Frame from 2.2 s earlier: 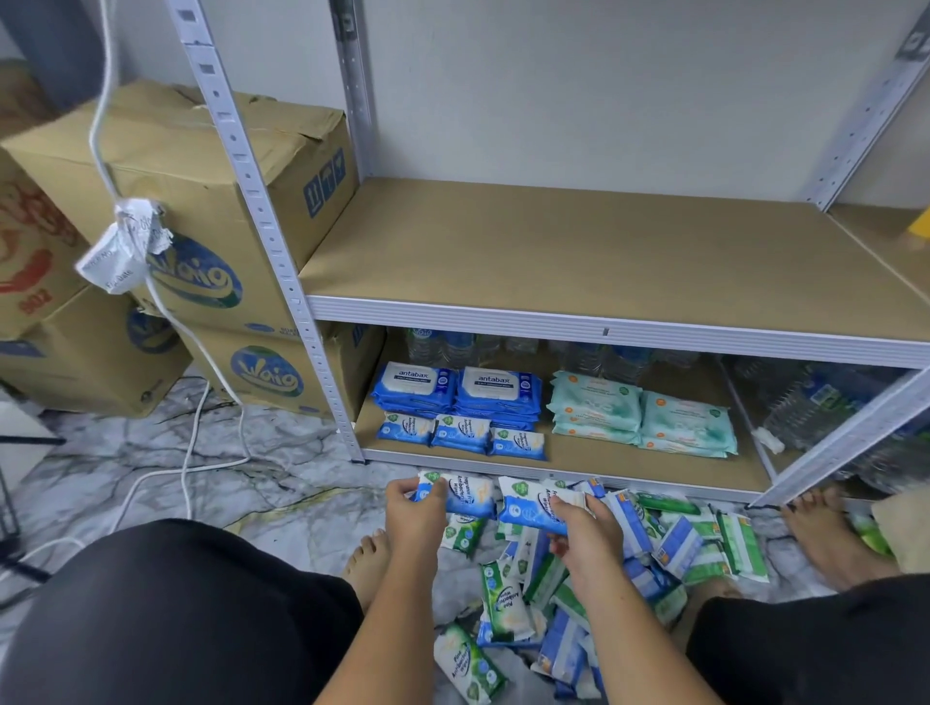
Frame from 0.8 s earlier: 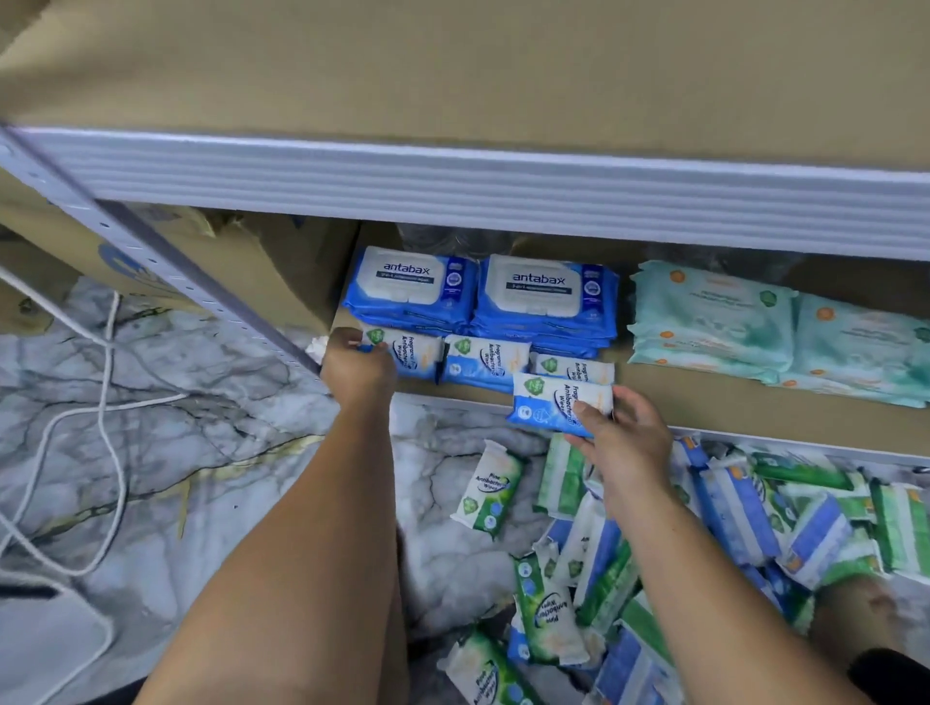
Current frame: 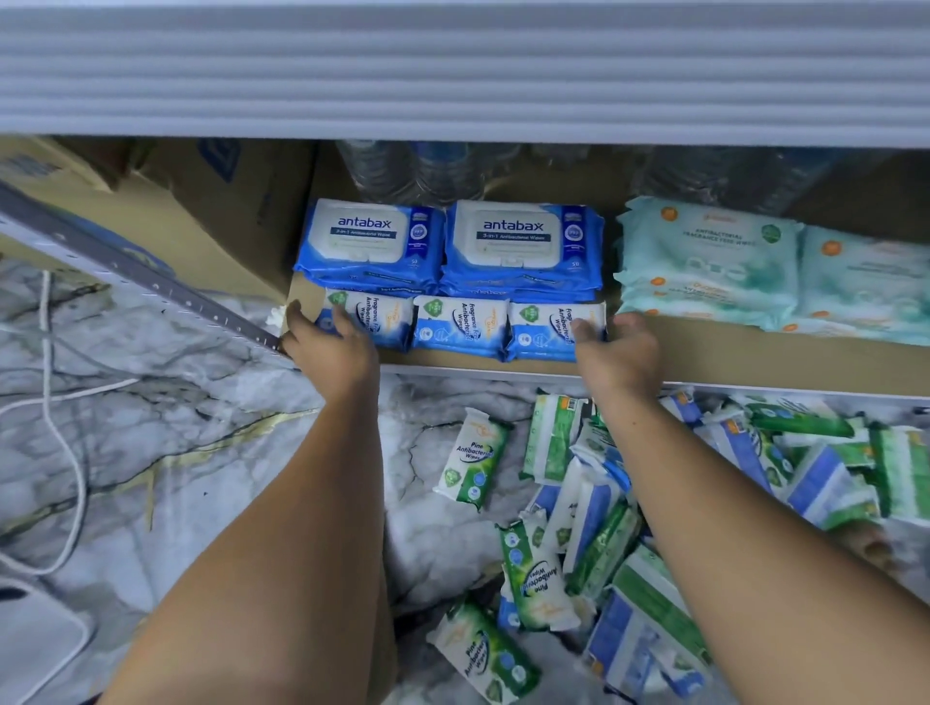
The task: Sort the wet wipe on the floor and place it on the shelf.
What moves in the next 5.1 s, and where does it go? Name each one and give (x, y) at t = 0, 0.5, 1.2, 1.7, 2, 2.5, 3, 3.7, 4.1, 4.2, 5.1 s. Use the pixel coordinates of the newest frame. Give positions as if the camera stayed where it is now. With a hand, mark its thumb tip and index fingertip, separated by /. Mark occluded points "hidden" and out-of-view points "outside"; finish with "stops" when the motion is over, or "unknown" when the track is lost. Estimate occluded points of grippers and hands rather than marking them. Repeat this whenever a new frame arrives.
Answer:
blue and white wipe pack: (586, 516) (586, 516) (589, 486) (592, 475) (596, 490) (549, 554) (462, 538) (401, 527) (393, 502) (381, 479) (342, 411)
blue and white wipe pack: (738, 454) (738, 454) (728, 465) (716, 453) (760, 478) (697, 543) (578, 549) (493, 541) (481, 526) (471, 518) (395, 415)
left hand: (334, 307)/(298, 303) (505, 492)/(515, 485) (602, 512)/(575, 510) (608, 509)/(596, 528) (610, 527)/(584, 511) (612, 599)/(555, 538) (480, 632)/(417, 524) (404, 565)/(367, 531) (352, 490)/(339, 473) (332, 471)/(333, 458) (309, 398)/(316, 382)
right hand: (582, 317)/(596, 328) (760, 502)/(746, 485) (745, 508)/(779, 468) (714, 489)/(765, 453) (776, 518)/(794, 483) (742, 564)/(708, 566) (589, 573)/(592, 547) (496, 555)/(522, 473) (487, 547)/(517, 473) (479, 535)/(509, 464) (402, 412)/(408, 385)

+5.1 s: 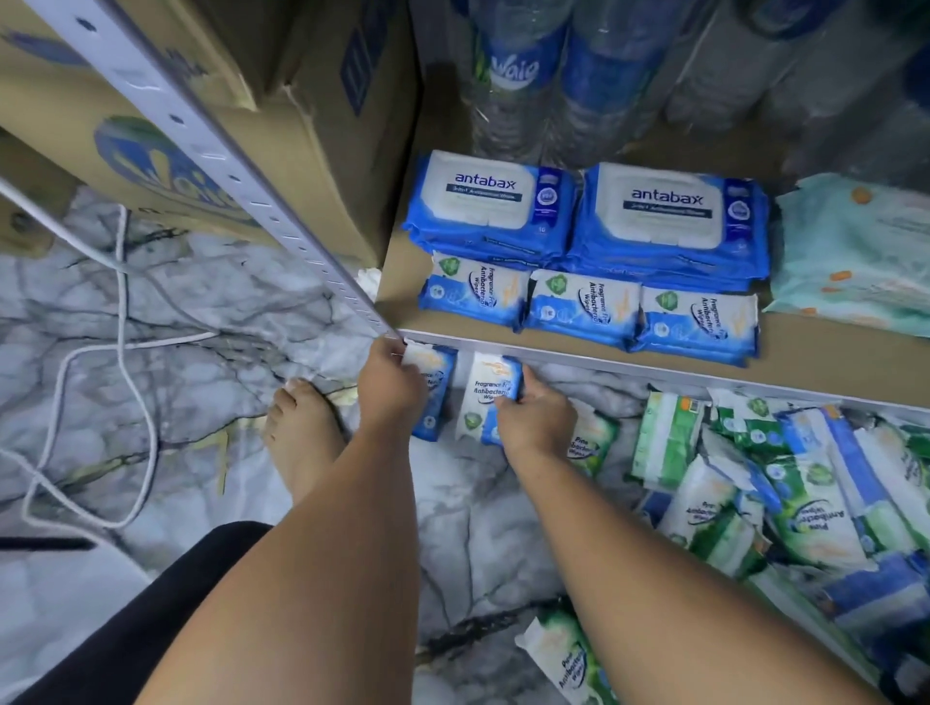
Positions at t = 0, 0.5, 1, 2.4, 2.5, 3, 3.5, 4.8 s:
blue and white wipe pack: (739, 678) (739, 678) (739, 678) (789, 686) (781, 695) outside (686, 670) (423, 388)
blue and white wipe pack: (876, 599) (876, 599) (876, 599) outside outside outside outside (500, 410)
left hand: (401, 371)/(407, 354) (408, 369)/(394, 355) (614, 541)/(615, 520) outside outside outside outside/(671, 682) (429, 379)/(416, 341)
right hand: (501, 397)/(507, 367) (511, 397)/(539, 365) outside/(914, 629) outside outside outside outside (498, 409)/(521, 371)

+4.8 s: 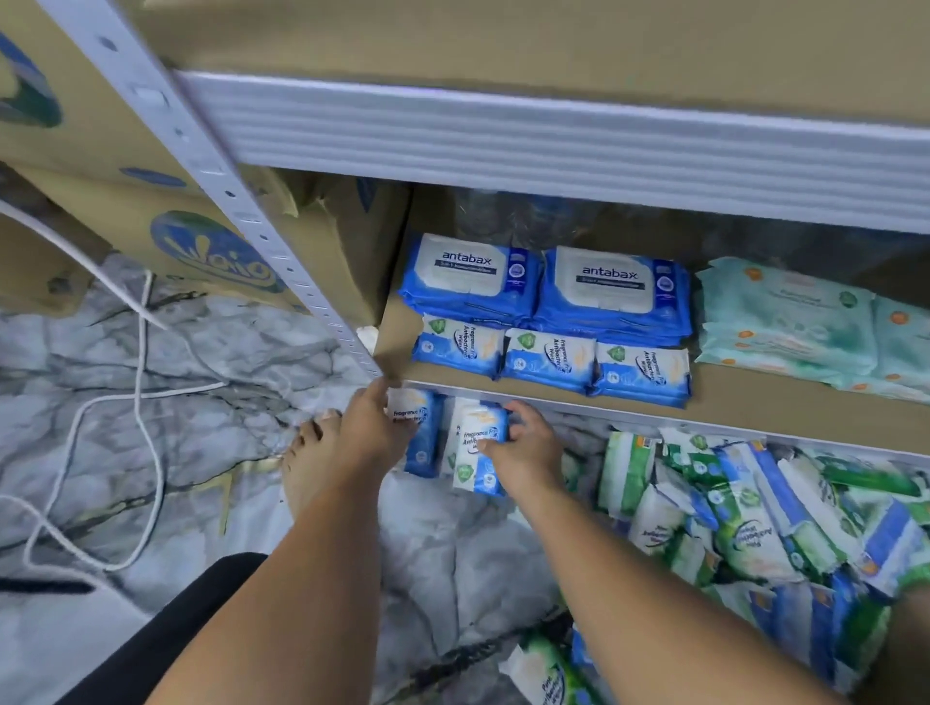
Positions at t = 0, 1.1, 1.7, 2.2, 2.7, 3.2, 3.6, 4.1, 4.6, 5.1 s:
blue and white wipe pack: (763, 487) (763, 487) (763, 487) (768, 473) (804, 453) (825, 548) (772, 617) (663, 611) (572, 508) (565, 502)
blue and white wipe pack: (889, 545) (889, 545) (889, 545) (898, 542) outside (908, 578) (925, 633) (867, 670) (690, 543) (655, 480)
green and white wipe pack: (551, 483) (551, 483) (551, 483) (551, 483) (551, 483) hidden hidden hidden hidden (556, 541)
left hand: (420, 420)/(409, 388) (596, 515)/(591, 491) (771, 515)/(758, 492) (814, 483)/(705, 453) (847, 474)/(783, 450) (850, 561)/(812, 487) (773, 597)/(790, 577) (673, 573)/(641, 508) (579, 501)/(579, 457) (562, 499)/(582, 465)
right hand: (479, 446)/(498, 413) (714, 578)/(704, 557) (844, 617)/(851, 641) (907, 546)/outside outside/(911, 575) outside/(917, 559) outside (907, 618)/outside (697, 528)/(721, 492) (667, 471)/(687, 441)

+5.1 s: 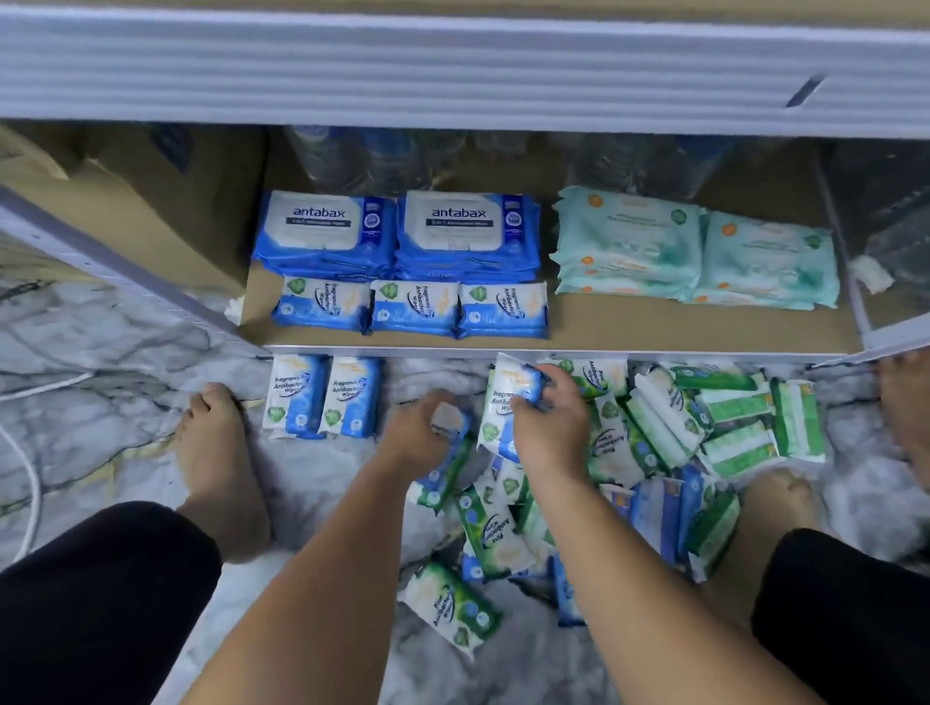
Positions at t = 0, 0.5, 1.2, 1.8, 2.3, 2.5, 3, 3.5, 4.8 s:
blue and white wipe pack: (445, 440) (414, 398) stops
blue and white wipe pack: (510, 407) (464, 403) stops
blue and white wipe pack: (582, 595) (582, 595) (582, 595) (582, 595) (582, 595) (582, 595) (587, 608) (598, 613) (486, 557)
blue and white wipe pack: (653, 617) (653, 617) (653, 617) (653, 617) (653, 617) (653, 626) (649, 623) (657, 621) (589, 604)
green and white wipe pack: (442, 477) (444, 509) stops
green wipe pack with white seam: (598, 541) (598, 541) (598, 541) (598, 541) (597, 574) (546, 643) (527, 641) stops
left hand: (438, 438)/(457, 404) (410, 401)/(411, 359) (393, 395)/(399, 356) (516, 472)/(525, 467) (568, 589)/(593, 530) (548, 625)/(569, 581) (558, 592)/(619, 569) (577, 595)/(610, 586) (463, 611)/(473, 488)
right hand: (521, 397)/(538, 367) (471, 398)/(479, 365) (468, 388)/(483, 357) (691, 481)/(687, 462) (678, 601)/(672, 562) (667, 608)/(675, 587) (638, 620)/(658, 628) (658, 626)/(667, 624) (615, 611)/(617, 542)

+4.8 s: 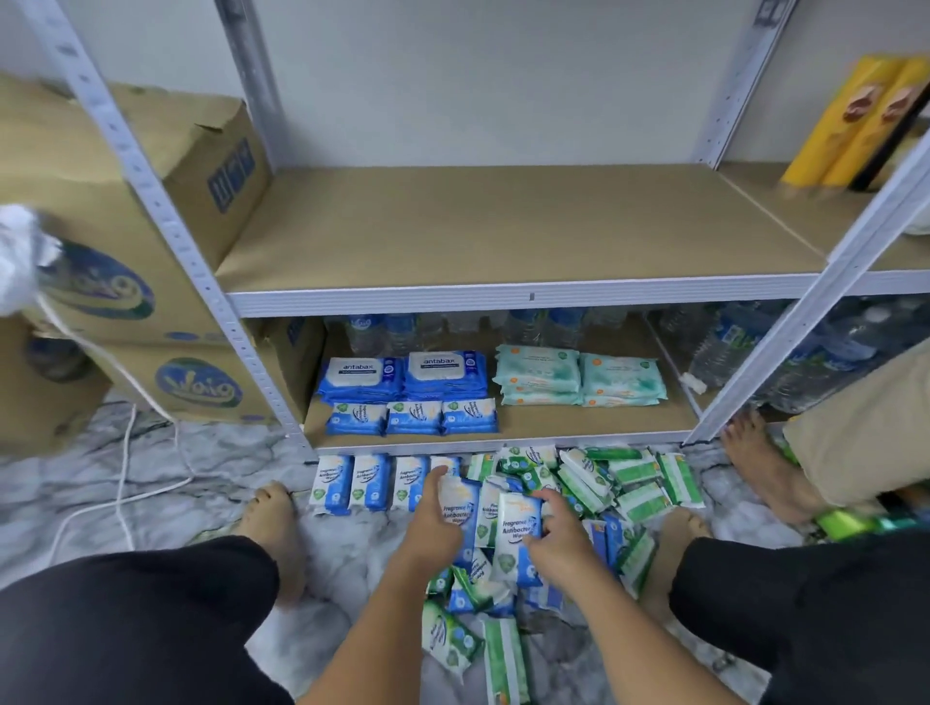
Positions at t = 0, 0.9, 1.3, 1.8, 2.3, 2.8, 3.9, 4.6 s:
blue and white wipe pack: (458, 516) (408, 470) (414, 478) stops
blue and white wipe pack: (517, 539) (459, 468) (447, 474) stops
blue and white wipe pack: (554, 547) (554, 547) (554, 547) (554, 547) (554, 547) (554, 556) (514, 524) (460, 528)
blue and white wipe pack: (588, 552) (588, 552) (588, 552) (588, 552) (588, 552) (586, 552) (553, 522) (511, 530)
left hand: (445, 536)/(447, 468) (401, 472)/(398, 432) (408, 475)/(404, 441) (405, 481)/(401, 453) (479, 482)/(473, 486) (561, 547)/(537, 554) (518, 537)/(515, 527) (456, 511)/(462, 513)
right hand: (531, 539)/(526, 496) (469, 467)/(470, 433) (454, 469)/(457, 442) (452, 476)/(464, 445) (580, 509)/(579, 503) (584, 541)/(600, 551) (561, 527)/(551, 516) (511, 530)/(505, 517)

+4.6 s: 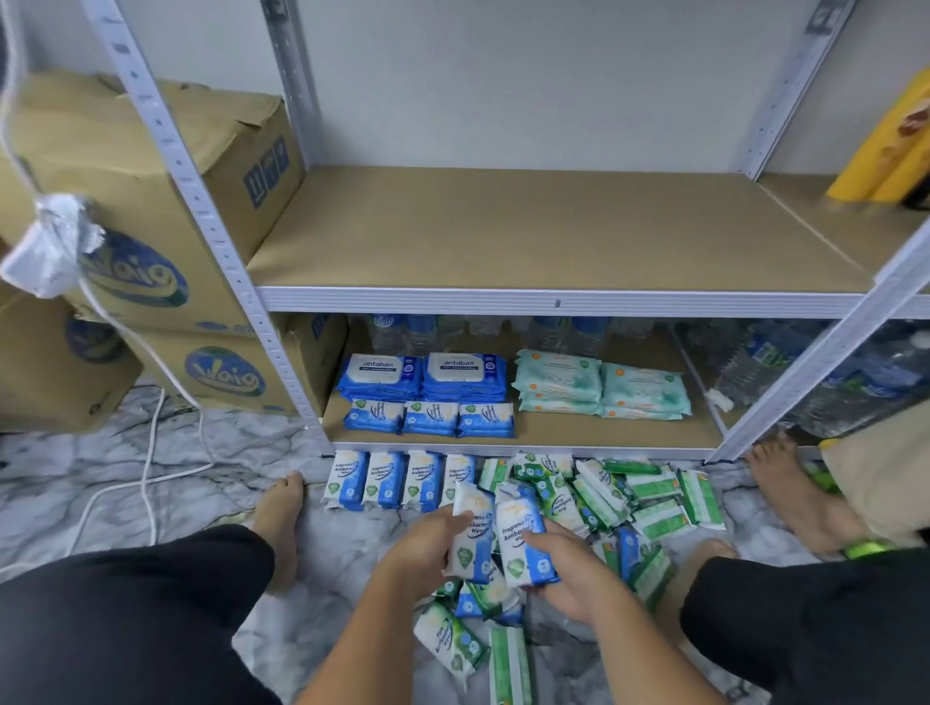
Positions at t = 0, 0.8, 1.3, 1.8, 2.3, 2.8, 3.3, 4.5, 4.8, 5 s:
blue and white wipe pack: (472, 533) (357, 545) (338, 544) (338, 534) (335, 541) stops
blue and white wipe pack: (523, 539) (410, 540) (377, 543) stops
blue and white wipe pack: (522, 493) (522, 493) (522, 493) (522, 493) (522, 493) (522, 493) (519, 486) (523, 499) (513, 492) (503, 503)
blue and white wipe pack: (626, 552) (626, 552) (626, 552) (626, 552) (626, 552) (626, 552) (626, 541) (612, 541) (612, 523) (578, 533)
left hand: (469, 516)/(475, 518) (351, 550)/(353, 512) (316, 545)/(335, 509) (330, 543)/(325, 500) (445, 530)/(446, 511) (521, 527)/(513, 506) (535, 505)/(522, 504) (537, 522)/(508, 484) (523, 516)/(499, 485) (515, 525)/(490, 480)
right hand: (524, 539)/(518, 525) (407, 537)/(422, 508) (378, 542)/(388, 511) (381, 538)/(399, 507) (544, 558)/(534, 555) (631, 564)/(629, 557) (622, 541)/(643, 550) (607, 553)/(630, 531) (594, 520)/(626, 518) (572, 516)/(594, 519)

